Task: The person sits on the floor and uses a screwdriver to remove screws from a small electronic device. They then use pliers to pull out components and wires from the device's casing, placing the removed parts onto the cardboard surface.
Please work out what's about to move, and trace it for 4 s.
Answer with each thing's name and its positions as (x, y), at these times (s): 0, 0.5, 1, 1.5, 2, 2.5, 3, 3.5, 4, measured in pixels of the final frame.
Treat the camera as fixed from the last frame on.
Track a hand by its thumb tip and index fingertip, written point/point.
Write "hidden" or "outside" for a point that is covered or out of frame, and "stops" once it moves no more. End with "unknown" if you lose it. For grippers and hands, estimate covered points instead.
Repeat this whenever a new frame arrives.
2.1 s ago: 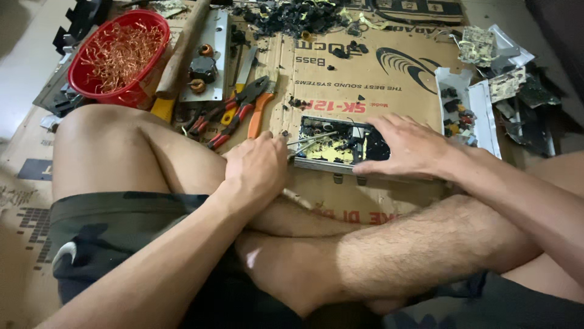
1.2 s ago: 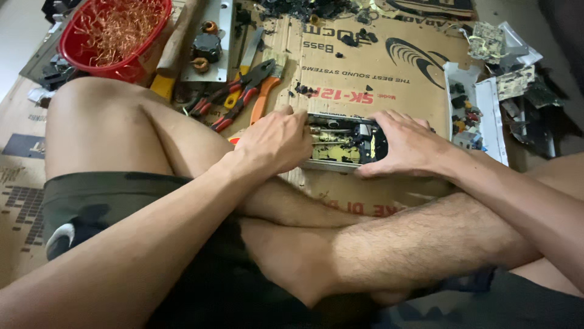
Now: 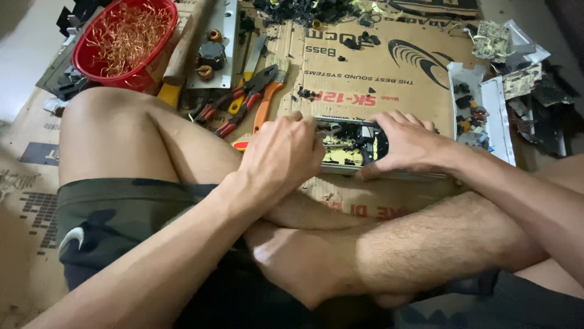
small amber-handled screwdriver: (323, 146) (327, 142) hidden hidden hidden hidden hidden (328, 124) (321, 120)
left hand: (312, 141)/(306, 140) (313, 147)/(310, 149) (334, 120)/(329, 127) (313, 137)/(308, 145) (333, 145)/(330, 156) (329, 115)/(325, 125) (338, 136)/(337, 151) (313, 124)/(309, 135) (318, 130)/(306, 131)
right hand: (354, 177)/(370, 119) (350, 179)/(368, 118) (348, 176)/(366, 121) (350, 175)/(367, 120) (350, 172)/(367, 121) (357, 165)/(373, 127) (373, 150)/(362, 120) (349, 169)/(369, 121) (349, 172)/(368, 121)

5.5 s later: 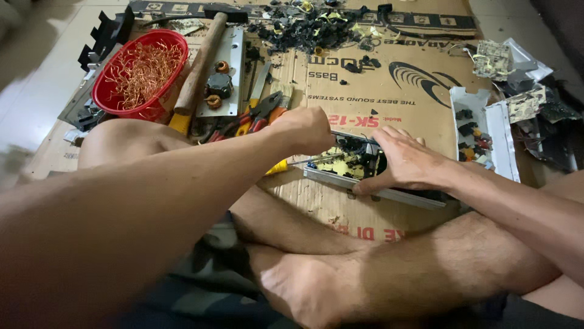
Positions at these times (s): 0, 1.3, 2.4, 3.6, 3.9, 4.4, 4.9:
small amber-handled screwdriver: (334, 135) hidden (333, 146) hidden hidden (333, 141) (326, 158)
left hand: (331, 141)/(320, 145) (333, 148)/(321, 151) (320, 150)/(315, 159) (326, 149)/(323, 153) (325, 146)/(323, 151) (327, 145)/(321, 151) (324, 162)/(322, 163)
right hand: (351, 197)/(371, 147) (352, 194)/(370, 140) (353, 191)/(369, 141) (350, 194)/(368, 142) (354, 196)/(371, 143) (354, 191)/(371, 141) (355, 155)/(358, 127)

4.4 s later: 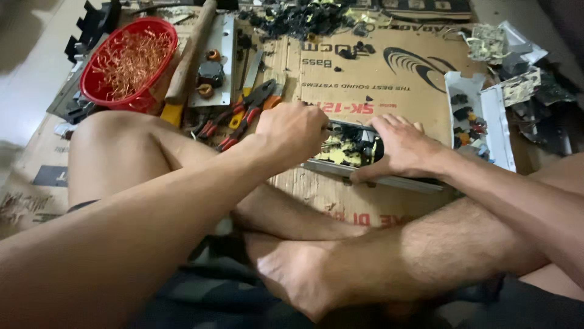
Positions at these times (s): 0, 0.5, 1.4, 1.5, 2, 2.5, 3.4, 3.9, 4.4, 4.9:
small amber-handled screwdriver: (328, 129) (321, 146) (304, 150) (304, 150) (303, 149) (303, 151) (304, 151) (307, 149) (306, 145) (297, 157)
left hand: (322, 133)/(316, 140) (319, 150)/(317, 152) (314, 156)/(309, 159) (315, 157)/(309, 159) (315, 154)/(308, 159) (315, 155)/(306, 162) (314, 156)/(304, 163) (314, 156)/(303, 164) (308, 153)/(296, 161) (271, 131)/(252, 122)
right hand: (350, 179)/(367, 129) (351, 142)/(354, 114) (355, 152)/(358, 153) (362, 153)/(360, 152) (345, 141)/(355, 146) (339, 136)/(347, 142) (344, 141)/(344, 138) (351, 141)/(348, 140) (334, 137)/(331, 131) (379, 190)/(381, 136)

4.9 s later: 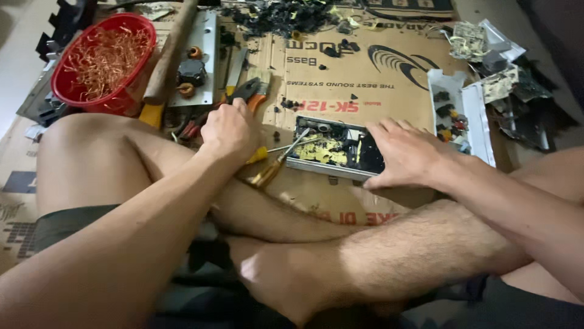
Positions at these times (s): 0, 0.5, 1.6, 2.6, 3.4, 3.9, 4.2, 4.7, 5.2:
open metal electronic device: (360, 152) (368, 127) (368, 128) (367, 129) (369, 126) (366, 125) (366, 127) (350, 133) (354, 116)
small amber-handled screwdriver: (277, 163) (277, 163) (277, 163) (277, 163) (277, 163) (277, 163) (277, 163) (272, 143) (267, 128)
yellow and red screwdriver: (259, 154) (259, 154) (259, 154) (259, 154) (259, 154) (259, 154) (259, 154) (263, 133) (256, 124)
orange-handled paintbrush: (257, 97) (257, 104) (260, 84) (238, 124) (240, 118) (250, 48) (258, 73) (238, 83) (238, 83)
left hand: (257, 129)/(237, 120) (265, 126)/(242, 129) (258, 74)/(264, 81) (235, 95)/(230, 109) (248, 68)/(232, 83) (252, 29)/(252, 38) (266, 74)/(266, 71) (289, 168)/(273, 148) (272, 147)/(260, 138)
right hand: (366, 187)/(368, 132) (361, 161)/(391, 117) (352, 157)/(394, 116) (356, 159)/(393, 114) (353, 156)/(392, 116) (352, 156)/(393, 113) (361, 158)/(391, 118) (347, 166)/(362, 109) (359, 147)/(378, 95)

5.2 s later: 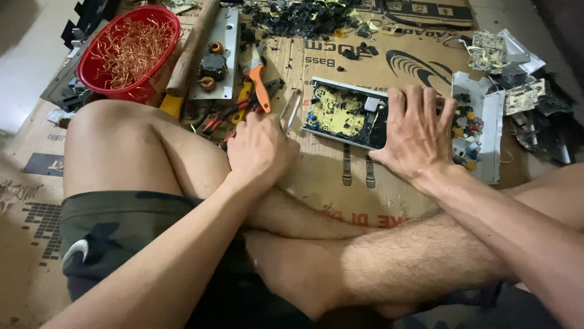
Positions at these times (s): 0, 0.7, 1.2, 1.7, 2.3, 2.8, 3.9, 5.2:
open metal electronic device: (370, 119) (364, 125) (366, 132) (363, 135) (365, 140) (359, 131) (359, 135) (362, 140)
small amber-handled screwdriver: (288, 124) (283, 113) hidden hidden hidden hidden hidden (298, 128)
yellow and red screwdriver: (276, 121) (263, 128) (259, 131) stops
left hand: (286, 144)/(274, 135) (288, 130)/(285, 134) (338, 156)/(338, 155) (333, 150)/(328, 163) (337, 145)/(336, 153) (364, 156)/(360, 172) (383, 178)/(360, 170) (303, 136)/(301, 137)
right hand: (372, 150)/(395, 99) (354, 167)/(388, 110) (356, 167)/(381, 111) (377, 130)/(376, 119) (353, 169)/(374, 116) (376, 122)/(382, 114) (384, 143)/(374, 115) (352, 145)/(331, 138)

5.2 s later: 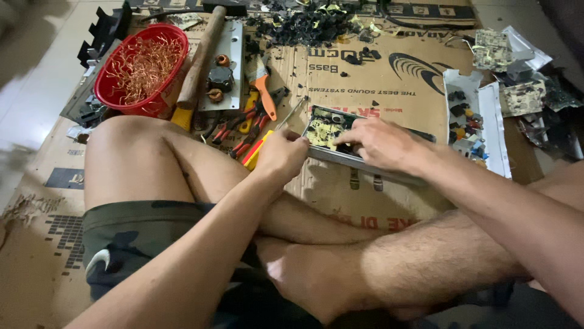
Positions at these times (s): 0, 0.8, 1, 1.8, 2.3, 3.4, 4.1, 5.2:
small amber-handled screwdriver: (304, 135) (302, 137) (305, 136) (320, 155) (344, 164) (366, 173) (362, 150) (359, 137)
left hand: (309, 143)/(307, 144) (304, 142)/(305, 143) (309, 144)/(306, 139) (323, 159)/(323, 156) (336, 173)/(343, 169) (370, 198)/(368, 195) (372, 174)/(363, 173) (358, 144)/(356, 143)
right hand: (358, 150)/(337, 144) (374, 52)/(373, 54) (352, 146)/(377, 115) (351, 177)/(371, 124) (374, 188)/(394, 128) (377, 181)/(389, 133) (377, 172)/(395, 131) (366, 142)/(370, 130)

